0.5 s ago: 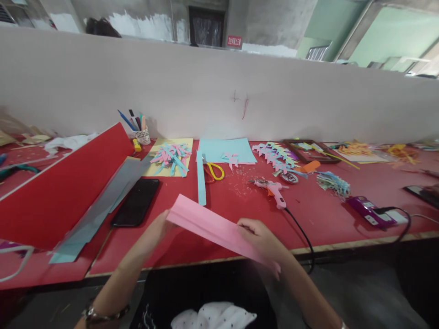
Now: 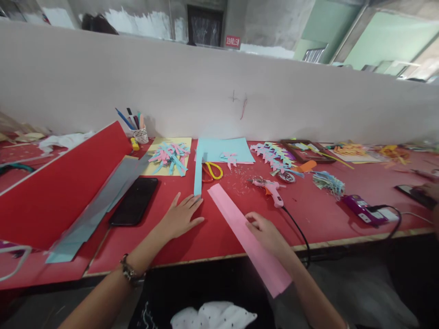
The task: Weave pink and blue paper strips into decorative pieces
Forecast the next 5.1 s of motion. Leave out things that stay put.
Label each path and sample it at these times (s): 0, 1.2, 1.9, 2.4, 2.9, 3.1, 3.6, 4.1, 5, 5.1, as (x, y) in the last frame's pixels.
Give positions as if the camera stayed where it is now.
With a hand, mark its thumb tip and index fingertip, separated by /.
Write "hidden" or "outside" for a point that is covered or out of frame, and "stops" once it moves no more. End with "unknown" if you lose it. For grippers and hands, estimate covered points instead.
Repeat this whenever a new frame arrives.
wide pink paper strip: (246, 236) (229, 241) (232, 242) (228, 240) (228, 241) (230, 242) (228, 243) stops
narrow light blue paper strip: (198, 174) (190, 167) stops
left hand: (203, 216)/(203, 201) (205, 223)/(207, 210) (207, 210)/(206, 207) (210, 197)/(209, 190) (210, 197)/(210, 187) (210, 196)/(211, 187) (210, 196)/(211, 188) (210, 196)/(211, 186) (215, 206)/(218, 196) (216, 208)/(218, 196)
right hand: (248, 222)/(246, 223) (205, 200)/(202, 188) (217, 189)/(214, 184) (218, 184)/(219, 189) (216, 186)/(220, 193) (216, 183)/(218, 191) (216, 185)/(218, 194) (219, 187)/(219, 192) (224, 193)/(226, 199) (223, 193)/(226, 198)

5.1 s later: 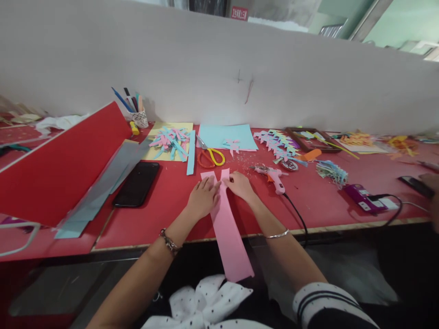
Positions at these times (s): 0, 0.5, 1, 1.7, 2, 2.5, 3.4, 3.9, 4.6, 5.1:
wide pink paper strip: (227, 228) (230, 226) (227, 222) (218, 217) (216, 218) (207, 215) (195, 216) (184, 221) (173, 228) (170, 234)
left hand: (217, 194)/(219, 183) (216, 195)/(218, 183) (216, 209)/(218, 195) (213, 214)/(212, 197) (209, 217)/(213, 205) (217, 226)/(215, 206) (218, 234)/(218, 214) (197, 242)/(209, 219) (183, 242)/(194, 223) (174, 247)/(186, 228)
right hand: (224, 180)/(227, 185) (226, 186)/(227, 192) (219, 184)/(225, 193) (224, 196)/(228, 205) (218, 203)/(223, 206) (225, 199)/(226, 208) (226, 205)/(230, 216) (227, 204)/(232, 215) (230, 203)/(237, 211) (230, 202)/(240, 210)

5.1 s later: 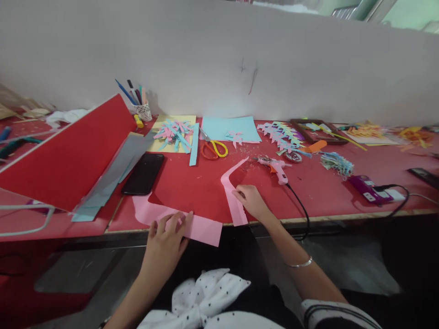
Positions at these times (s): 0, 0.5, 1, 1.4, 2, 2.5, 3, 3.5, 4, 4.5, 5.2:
wide pink paper strip: (176, 219) (158, 214) (123, 183) (103, 165) stops
narrow pink paper strip: (229, 190) (231, 189) (230, 191) (222, 195) (224, 191) (218, 192) (215, 199) (213, 197) (230, 205) (239, 212) (243, 210)
left hand: (179, 232)/(191, 215) (140, 194)/(144, 174) unknown
right hand: (233, 191)/(243, 198) (234, 191)/(242, 199) (236, 193)/(239, 199) (230, 195)/(231, 203) (237, 189)/(234, 194) (215, 192)/(220, 197) (229, 193)/(231, 198) (236, 194)/(237, 192) (220, 192)/(226, 202) (217, 179)/(223, 183) (215, 165)/(216, 170)

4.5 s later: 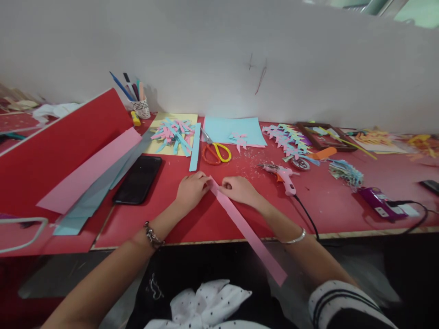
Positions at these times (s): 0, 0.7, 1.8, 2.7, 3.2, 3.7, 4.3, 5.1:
left hand: (209, 184)/(209, 182) (212, 182)/(212, 178) (216, 182)/(216, 178) (218, 187)/(217, 180) (218, 191)/(218, 178) (220, 190)/(218, 176) unknown
right hand: (219, 187)/(226, 192) (218, 171)/(218, 176) (219, 172)/(220, 178) (219, 174)/(222, 181) (221, 174)/(223, 181) (222, 176)/(223, 183) (223, 177)/(224, 184) (225, 179)/(225, 187)

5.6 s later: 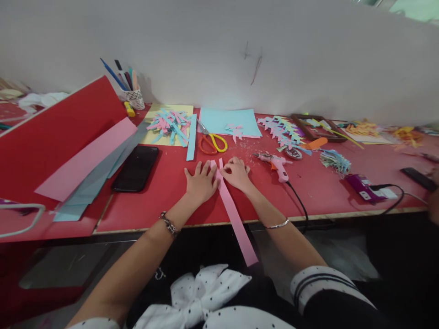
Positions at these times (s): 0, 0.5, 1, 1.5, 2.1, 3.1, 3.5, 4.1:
narrow pink paper strip: (233, 214) (233, 214) (233, 213) (233, 211) (235, 208) (237, 202) stops
right hand: (220, 170)/(222, 175) (222, 171)/(223, 177) (223, 175)/(224, 179) (223, 177)/(226, 182) (223, 178)/(227, 183) (225, 177)/(227, 182) (226, 180)/(228, 185) (226, 186)/(229, 190)

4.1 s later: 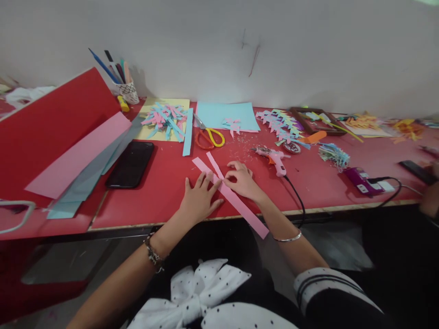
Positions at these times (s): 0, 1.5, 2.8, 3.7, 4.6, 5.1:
narrow pink paper strip: (231, 196) (220, 192) (219, 191) (218, 191) (214, 189) (213, 189)
left hand: (221, 198)/(220, 180) (216, 203)/(212, 183) (217, 205)/(216, 188) (217, 205)/(217, 187) (216, 205)/(213, 186) (216, 205)/(213, 186)
right hand: (224, 181)/(227, 185) (212, 179)/(217, 184) (216, 182)/(222, 187) (220, 185)/(228, 189) (222, 190)/(229, 192) (224, 186)/(229, 193)

